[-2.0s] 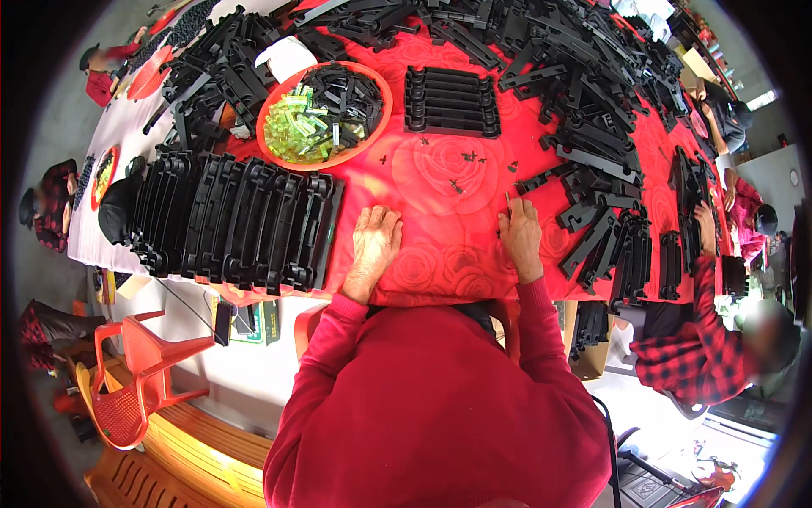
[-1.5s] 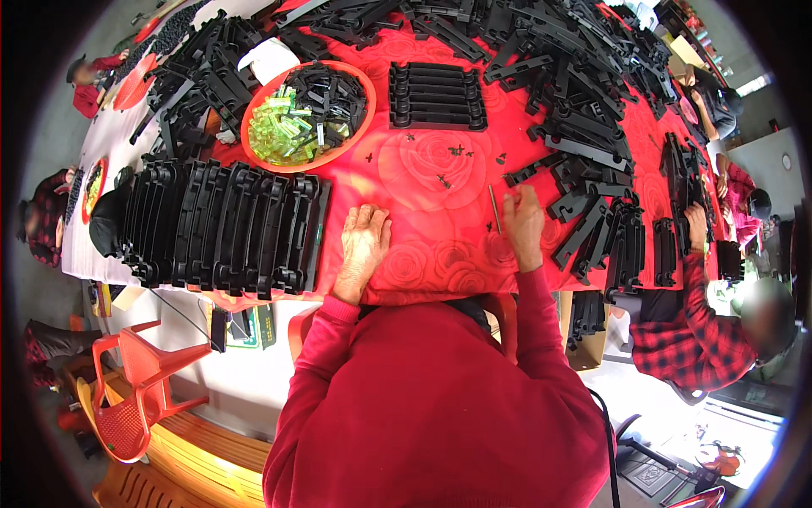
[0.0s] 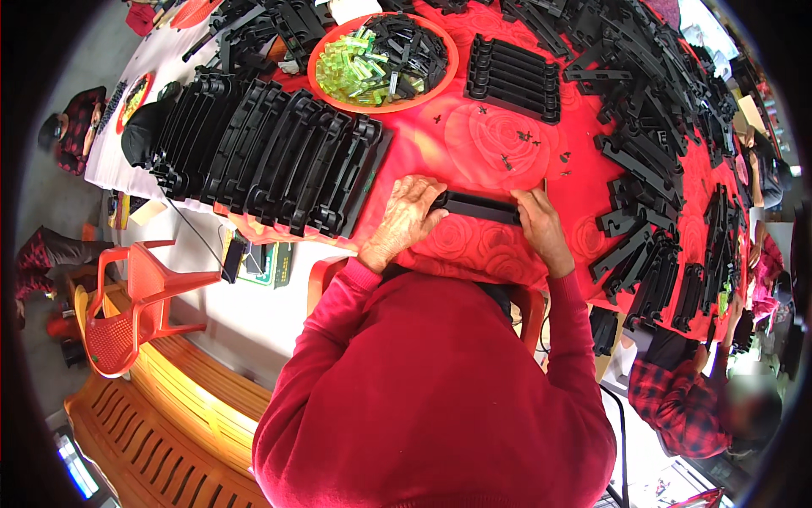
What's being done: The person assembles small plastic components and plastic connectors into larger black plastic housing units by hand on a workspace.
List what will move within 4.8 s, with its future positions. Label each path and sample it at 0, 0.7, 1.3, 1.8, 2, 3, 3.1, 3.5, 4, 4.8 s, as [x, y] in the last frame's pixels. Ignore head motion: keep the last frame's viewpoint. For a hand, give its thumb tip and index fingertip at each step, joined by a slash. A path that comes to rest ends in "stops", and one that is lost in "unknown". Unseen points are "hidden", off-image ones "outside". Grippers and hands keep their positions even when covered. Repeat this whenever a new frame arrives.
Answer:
black plastic housing bar: [480, 207] [472, 197] [469, 198] [462, 197] [462, 196] [474, 198] [471, 198] [467, 198] [467, 198] [473, 193]
left hand: [440, 212]/[443, 187] [436, 209]/[433, 187] [446, 210]/[441, 187] [448, 212]/[444, 187] [448, 211]/[443, 186] [444, 211]/[437, 187] [443, 211]/[438, 185] [453, 214]/[454, 193] [452, 215]/[453, 196] [450, 206]/[460, 192]
right hand: [521, 211]/[513, 192] [529, 187]/[524, 179] [433, 97]/[429, 91] [401, 80]/[413, 76] [402, 78]/[408, 73] [470, 121]/[461, 111] [491, 158]/[483, 150] [481, 198]/[483, 191] [476, 199]/[483, 197] [474, 194]/[484, 189]

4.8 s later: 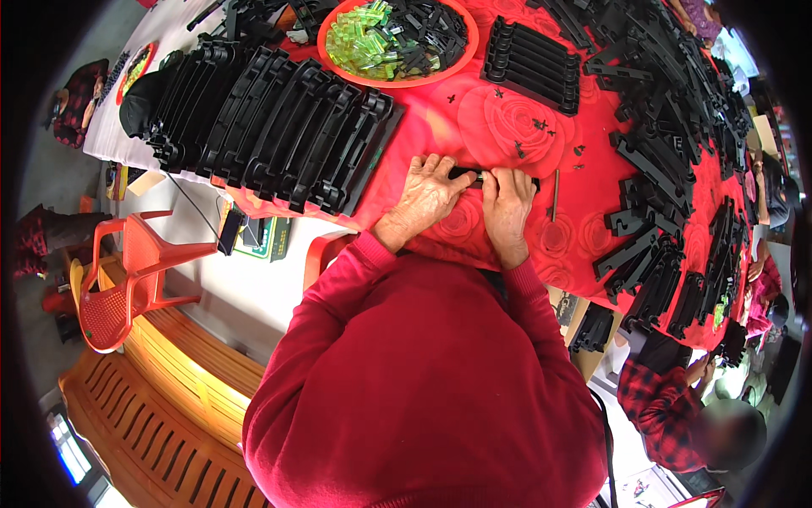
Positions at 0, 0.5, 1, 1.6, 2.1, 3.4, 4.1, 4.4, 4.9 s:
left hand: [458, 189]/[469, 175] [456, 191]/[470, 178] [455, 190]/[467, 177] [454, 188]/[451, 156] [457, 191]/[454, 164] stops
right hand: [484, 179]/[495, 175] [487, 198]/[492, 180] [488, 196]/[490, 179] [555, 188]/[567, 187] [570, 178]/[572, 180] [505, 148]/[490, 146] [530, 128]/[532, 129] [487, 87]/[492, 88] [459, 41]/[457, 36]

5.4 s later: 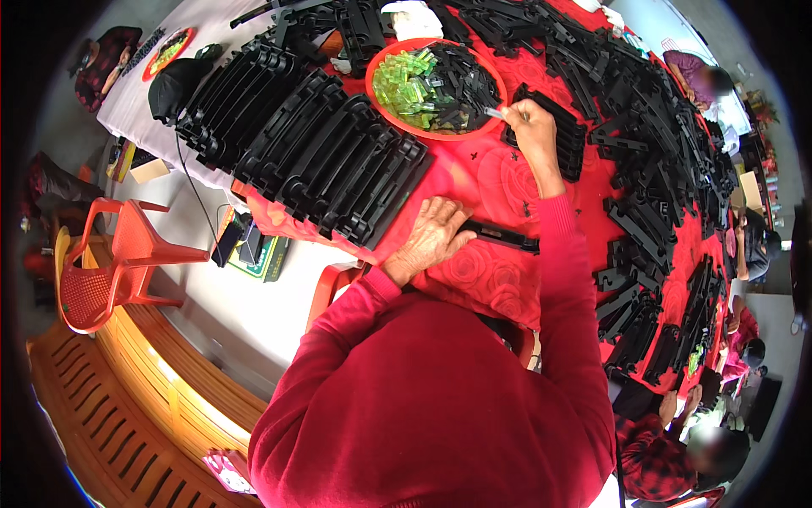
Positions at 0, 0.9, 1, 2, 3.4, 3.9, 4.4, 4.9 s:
small black cover strip: [495, 113] [488, 276] [489, 277] [503, 244] [487, 231] stops
left hand: [471, 236]/[468, 212] [471, 280]/[481, 275] [470, 282]/[481, 276] [459, 257]/[467, 240] [456, 248]/[468, 229] [458, 242]/[479, 230] stops
right hand: [504, 112]/[510, 118] [492, 277]/[492, 281] [493, 276]/[493, 280] [515, 248]/[515, 252] [500, 232]/[501, 236] [501, 228]/[505, 232] [502, 230]/[503, 232] [499, 242]/[500, 233]

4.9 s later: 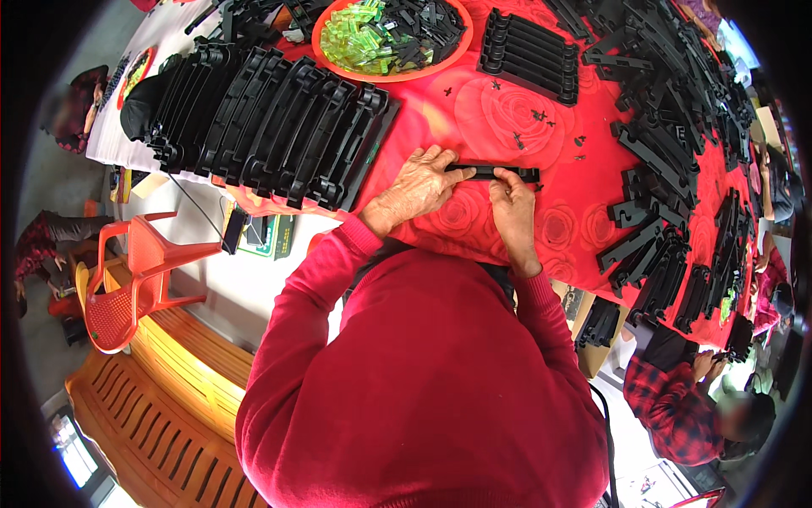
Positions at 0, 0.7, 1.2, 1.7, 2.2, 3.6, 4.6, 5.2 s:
black plastic housing bar: [486, 173] [483, 170] [485, 172] [487, 173] [488, 172] [492, 173] [473, 173] [518, 59]
thin metal rod tool: hidden hidden [509, 227] [529, 200] [503, 172] [501, 173] hidden hidden
left hand: [448, 186]/[469, 169] [451, 187]/[471, 171] [453, 187]/[475, 170] [451, 189]/[476, 170] [457, 188]/[486, 172] [460, 190]/[493, 175] [445, 161]/[436, 135] [443, 148]/[440, 143]
right hand: [494, 181]/[494, 172] [491, 178]/[491, 167] [503, 178]/[498, 168] [557, 163]/[545, 157] [542, 138]/[529, 131] [532, 138]/[522, 133] [501, 187]/[502, 169] [516, 52]/[532, 62]

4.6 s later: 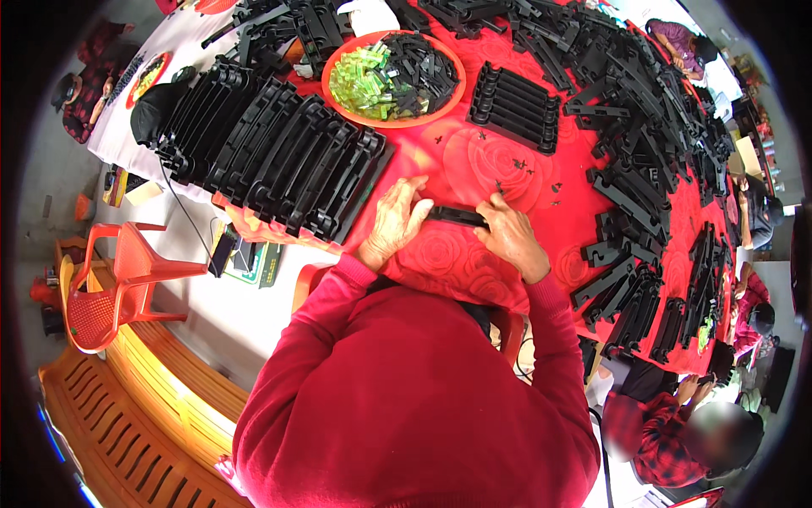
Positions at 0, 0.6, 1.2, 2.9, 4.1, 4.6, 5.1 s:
black plastic housing bar: [457, 216] [495, 102] [479, 79] [478, 68] [523, 60] [514, 66] [514, 67]
left hand: [432, 204]/[425, 179] [431, 192]/[429, 187] [434, 196]/[431, 195] stops
right hand: [482, 230]/[484, 213] [503, 104]/[517, 113] [487, 92]/[507, 95] [473, 83]/[501, 85] [542, 79]/[541, 66] [535, 85]/[525, 75] [537, 88]/[530, 76]

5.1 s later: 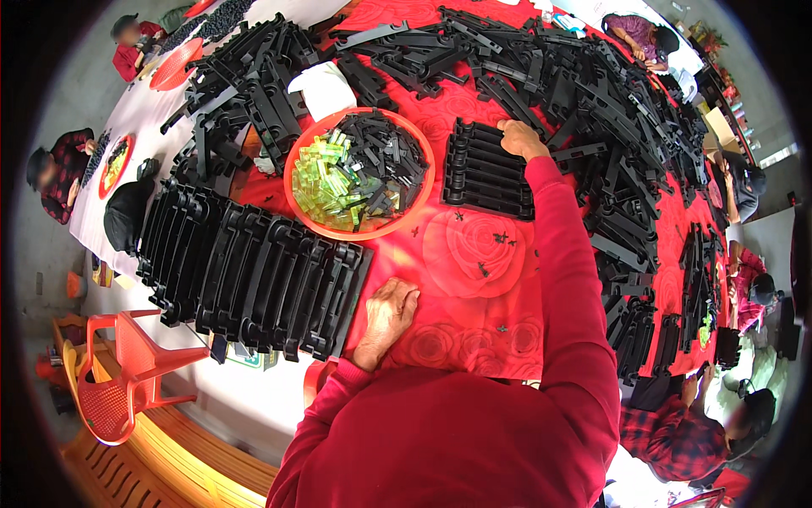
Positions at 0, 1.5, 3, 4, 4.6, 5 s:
right hand: [508, 138]/[500, 125] [536, 148]/[534, 150] [441, 136]/[457, 117] [543, 165]/[536, 165] [527, 164]/[524, 168] [526, 166]/[527, 166]

